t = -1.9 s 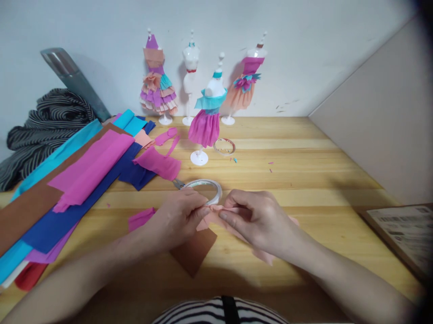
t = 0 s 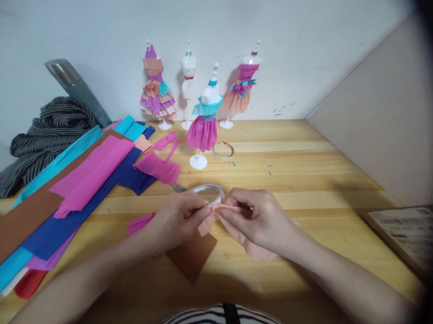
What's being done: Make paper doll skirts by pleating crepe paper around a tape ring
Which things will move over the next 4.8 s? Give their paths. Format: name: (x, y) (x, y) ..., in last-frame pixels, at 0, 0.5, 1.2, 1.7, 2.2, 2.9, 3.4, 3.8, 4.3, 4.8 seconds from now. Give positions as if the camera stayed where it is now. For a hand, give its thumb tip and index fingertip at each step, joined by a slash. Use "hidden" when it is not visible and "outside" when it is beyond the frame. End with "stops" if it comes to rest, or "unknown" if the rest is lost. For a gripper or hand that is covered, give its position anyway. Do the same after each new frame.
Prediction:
peach crepe paper strip: (235, 231) (234, 229) (235, 236) (233, 233) (236, 234) (237, 229) (241, 241) (245, 240) (241, 230) (239, 226)
left hand: (211, 209)/(200, 225) (206, 209)/(196, 223) (211, 214)/(202, 231) (210, 213)/(202, 230) (211, 216)/(200, 233) (206, 210)/(199, 223) (212, 214)/(200, 229) (213, 215)/(202, 231) (214, 221)/(198, 234) (208, 215)/(199, 227)
right hand: (220, 209)/(235, 219) (221, 205)/(232, 215) (221, 212)/(226, 223) (223, 208)/(235, 220) (221, 209)/(232, 219) (224, 203)/(239, 211) (221, 214)/(224, 223) (221, 210)/(230, 218) (219, 210)/(231, 201) (226, 204)/(240, 202)

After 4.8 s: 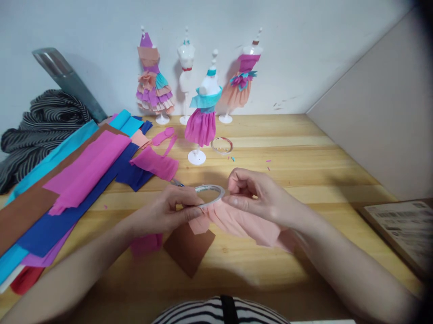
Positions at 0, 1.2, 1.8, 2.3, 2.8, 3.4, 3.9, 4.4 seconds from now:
white tape ring: (207, 194) (205, 196) (205, 196) (208, 203) (209, 200) (206, 198) (188, 182) (198, 190)
peach crepe paper strip: (237, 221) (241, 229) (244, 228) (240, 230) (240, 233) (231, 233) (231, 212) (240, 228)
left hand: (205, 211)/(197, 222) (206, 213)/(194, 225) (207, 214)/(195, 226) (209, 225)/(198, 233) (217, 230)/(201, 221) (212, 208)/(191, 221) (203, 204)/(198, 213) (208, 205)/(196, 223)
right hand: (224, 199)/(238, 197) (226, 206)/(229, 214) (224, 202)/(233, 209) (218, 217)/(220, 215) (214, 211)/(215, 215) (214, 210)/(207, 209) (224, 221)/(214, 172) (221, 201)/(230, 211)

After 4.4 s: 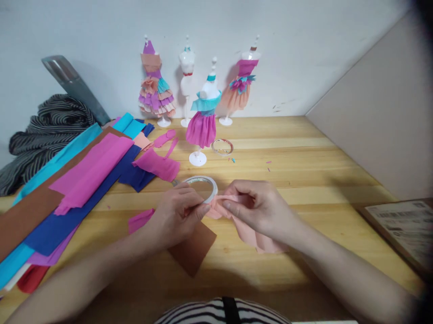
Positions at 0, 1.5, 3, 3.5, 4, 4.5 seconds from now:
white tape ring: (199, 190) (200, 195) (204, 195) (191, 185) (200, 191) (201, 192)
peach crepe paper strip: (240, 226) (248, 229) (230, 234) (235, 225) (237, 229) (238, 234)
left hand: (209, 204)/(198, 222) (212, 214)/(195, 228) (212, 210)/(192, 224) (206, 203)/(199, 214) (213, 205)/(201, 221) (215, 208)/(205, 221)
right hand: (222, 200)/(231, 210) (215, 204)/(233, 205) (212, 212)/(208, 209) (219, 209)/(209, 181) (219, 204)/(221, 211) (218, 210)/(216, 219)

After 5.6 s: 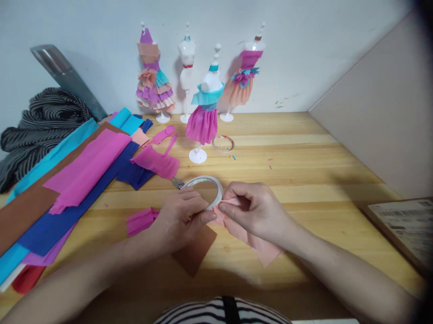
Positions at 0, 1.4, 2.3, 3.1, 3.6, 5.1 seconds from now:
peach crepe paper strip: (238, 231) (238, 229) (239, 227) (245, 224) (241, 229) (209, 192)
left hand: (217, 211)/(199, 225) (218, 212)/(196, 227) (219, 214)/(197, 228) (215, 211)/(197, 224) (212, 204)/(197, 220) (199, 180)/(195, 198)
right hand: (221, 203)/(228, 211) (226, 203)/(229, 213) (227, 203)/(234, 209) (218, 200)/(235, 199) (222, 199)/(226, 207) (234, 218)/(219, 225)

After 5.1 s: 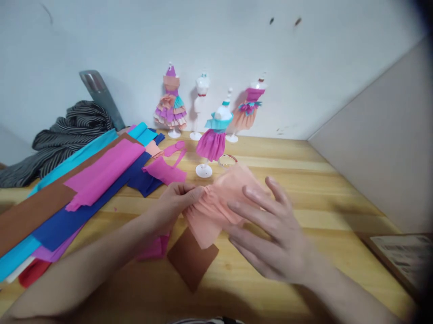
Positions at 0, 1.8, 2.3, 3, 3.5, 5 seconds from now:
peach crepe paper strip: (218, 202) (210, 257) (209, 250) (208, 248) (219, 249) (217, 249)
left hand: (210, 191)/(204, 207) (226, 228)/(220, 240) (220, 222)/(221, 234) (220, 220)/(220, 233) (219, 216)/(204, 231) (213, 220)/(197, 228)

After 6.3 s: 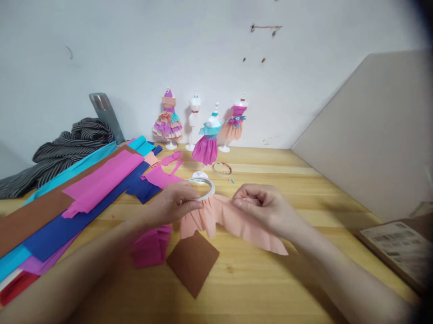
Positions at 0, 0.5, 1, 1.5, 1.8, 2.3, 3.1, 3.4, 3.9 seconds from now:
white tape ring: (200, 189) (212, 212) (210, 211) (211, 197) (218, 195) (219, 199) hidden hidden hidden
peach crepe paper strip: (230, 219) (233, 248) (246, 237) (244, 229) (245, 226) (241, 228) (233, 252) (215, 231) (205, 241)
left hand: (204, 204)/(186, 212) (214, 226)/(199, 235) (193, 182)/(192, 197) (212, 205)/(216, 218) (214, 207)/(199, 219) (205, 206)/(191, 212) (226, 224)/(195, 230) (215, 201)/(213, 219) (216, 207)/(206, 225)
right hand: (229, 203)/(238, 210) (237, 208)/(219, 205) (243, 190)/(235, 207) (243, 189)/(239, 201) (241, 190)/(241, 200) (236, 195)/(243, 205) (223, 211)/(226, 223) (242, 231)/(224, 197) (223, 247)/(204, 244)

